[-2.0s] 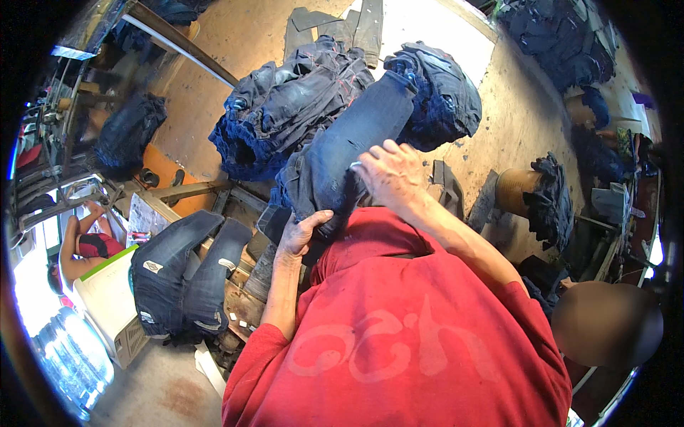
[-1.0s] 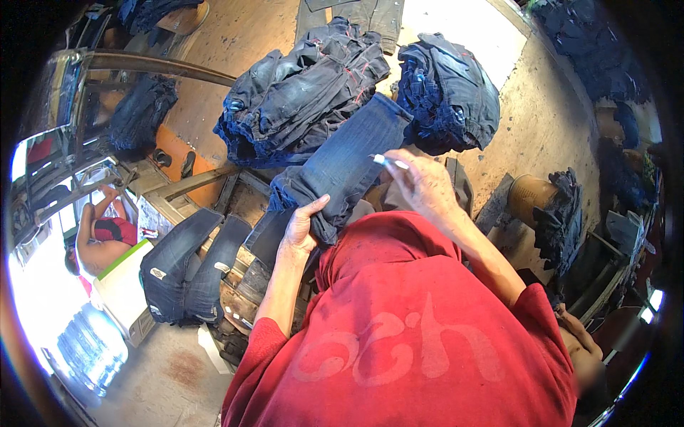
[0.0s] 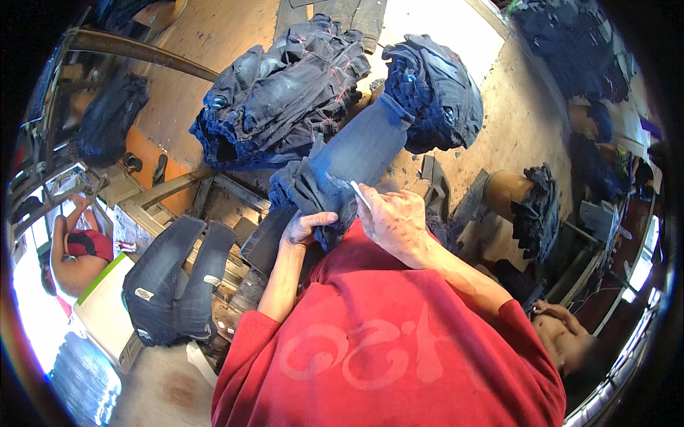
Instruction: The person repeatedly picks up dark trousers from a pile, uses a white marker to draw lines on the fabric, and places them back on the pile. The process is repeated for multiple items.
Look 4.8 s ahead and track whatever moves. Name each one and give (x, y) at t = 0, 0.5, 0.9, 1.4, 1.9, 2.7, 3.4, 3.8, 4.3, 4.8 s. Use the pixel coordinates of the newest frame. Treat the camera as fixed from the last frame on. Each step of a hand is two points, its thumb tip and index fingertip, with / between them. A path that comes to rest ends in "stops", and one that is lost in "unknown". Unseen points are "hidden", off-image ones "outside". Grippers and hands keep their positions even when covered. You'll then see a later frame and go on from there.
dark blue jeans: (340, 165) (328, 188) (339, 171) (308, 52) (274, 91) stops
dark blue jeans: (440, 85) (440, 85) (440, 85) (440, 85) (435, 83) (429, 69) (324, 184) (316, 202) stops
white marker tool: (360, 194) (418, 121) (450, 69) hidden hidden (447, 87) (294, 256) (349, 194) (318, 220) (310, 215)
left hand: (330, 220)/(336, 189) (312, 228)/(308, 209) (319, 184)/(310, 174) (287, 65)/(279, 53) (213, 248)/(202, 247) (416, 56)/(421, 57) (261, 238)/(262, 231) (274, 237)/(252, 234) (295, 197)/(286, 187) (291, 184)/(285, 180)
right hand: (356, 208)/(356, 197) (400, 133)/(413, 115) (440, 67)/(441, 74) (489, 14)/(483, 14) (451, 140)/(458, 118) (428, 105)/(445, 82) (317, 283)/(312, 252) (343, 208)/(348, 194) (317, 219)/(309, 207) (313, 222)/(307, 208)

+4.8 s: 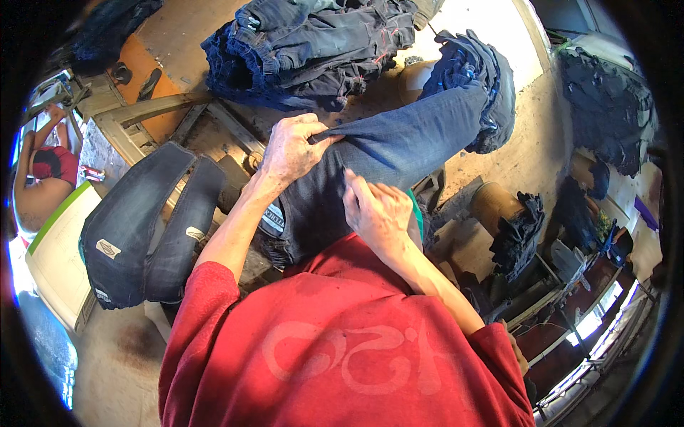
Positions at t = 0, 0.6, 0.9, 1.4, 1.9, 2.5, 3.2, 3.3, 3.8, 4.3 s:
white marker tool: (351, 184) (352, 185) (358, 187) (358, 191) (358, 203) (355, 196) (374, 181) (408, 180) (455, 189) (432, 208)
left hand: (336, 140)/(330, 132) (333, 140)/(335, 125) (333, 139)/(335, 125) (337, 140)/(330, 132) (335, 139)/(330, 130) (337, 140)/(327, 133) (329, 143)/(305, 131) (291, 173)/(254, 171) (296, 239)/(292, 218) (323, 230)/(327, 222)
right hand: (351, 192)/(350, 174) (354, 193)/(352, 177) (357, 190)/(355, 173) (359, 193)/(358, 176) (355, 201)/(353, 183) (351, 193)/(350, 176) (373, 190)/(380, 176) (404, 188)/(409, 179) (452, 194)/(454, 185) (428, 214)/(434, 210)

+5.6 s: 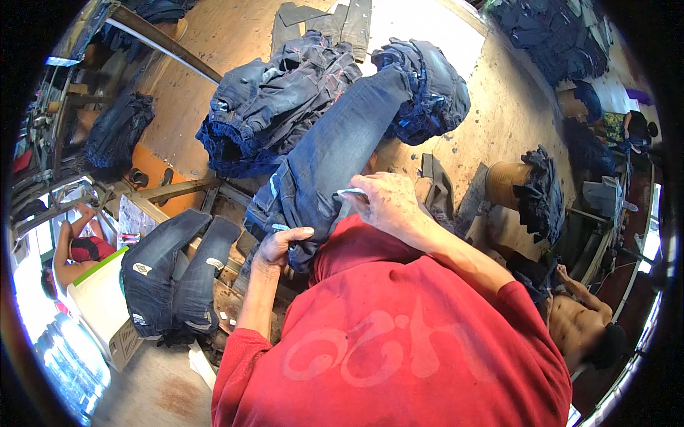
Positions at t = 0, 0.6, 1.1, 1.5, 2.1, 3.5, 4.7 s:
dark blue jeans: (326, 162) (326, 164) (326, 164) (326, 165) (327, 170) (353, 123) (311, 179)
white marker tool: (352, 192) (353, 193) (363, 176) (337, 202) (429, 90) (371, 66) (337, 189)
left hand: (307, 231)/(316, 226) (304, 238)/(313, 227) (306, 239)/(312, 220) (306, 240)/(315, 225) (296, 262)/(287, 240) (369, 162)/(352, 143) (301, 184)/(285, 181)
right hand: (343, 206)/(350, 200) (347, 193)/(358, 192) (350, 187)/(367, 188) (334, 220)/(350, 217) (412, 94)/(422, 106) (358, 80)/(369, 74) (336, 192)/(328, 182)

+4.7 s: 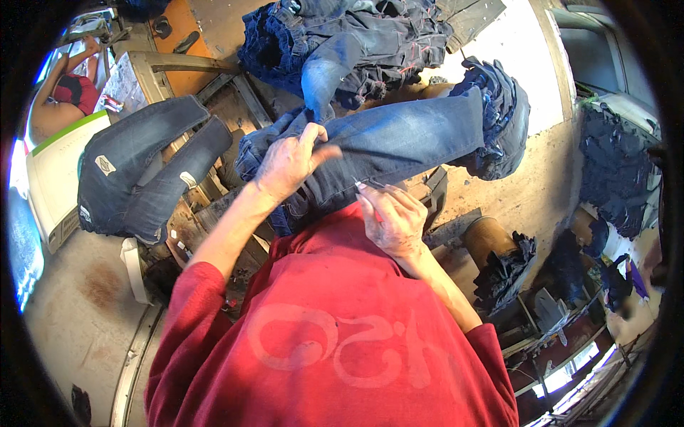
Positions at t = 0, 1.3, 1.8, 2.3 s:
white marker tool: (368, 196) (353, 181) (354, 180) (358, 180)
right hand: (364, 197)/(363, 184) (347, 178)/(347, 171) (350, 177)/(349, 169) (351, 172)/(348, 162)

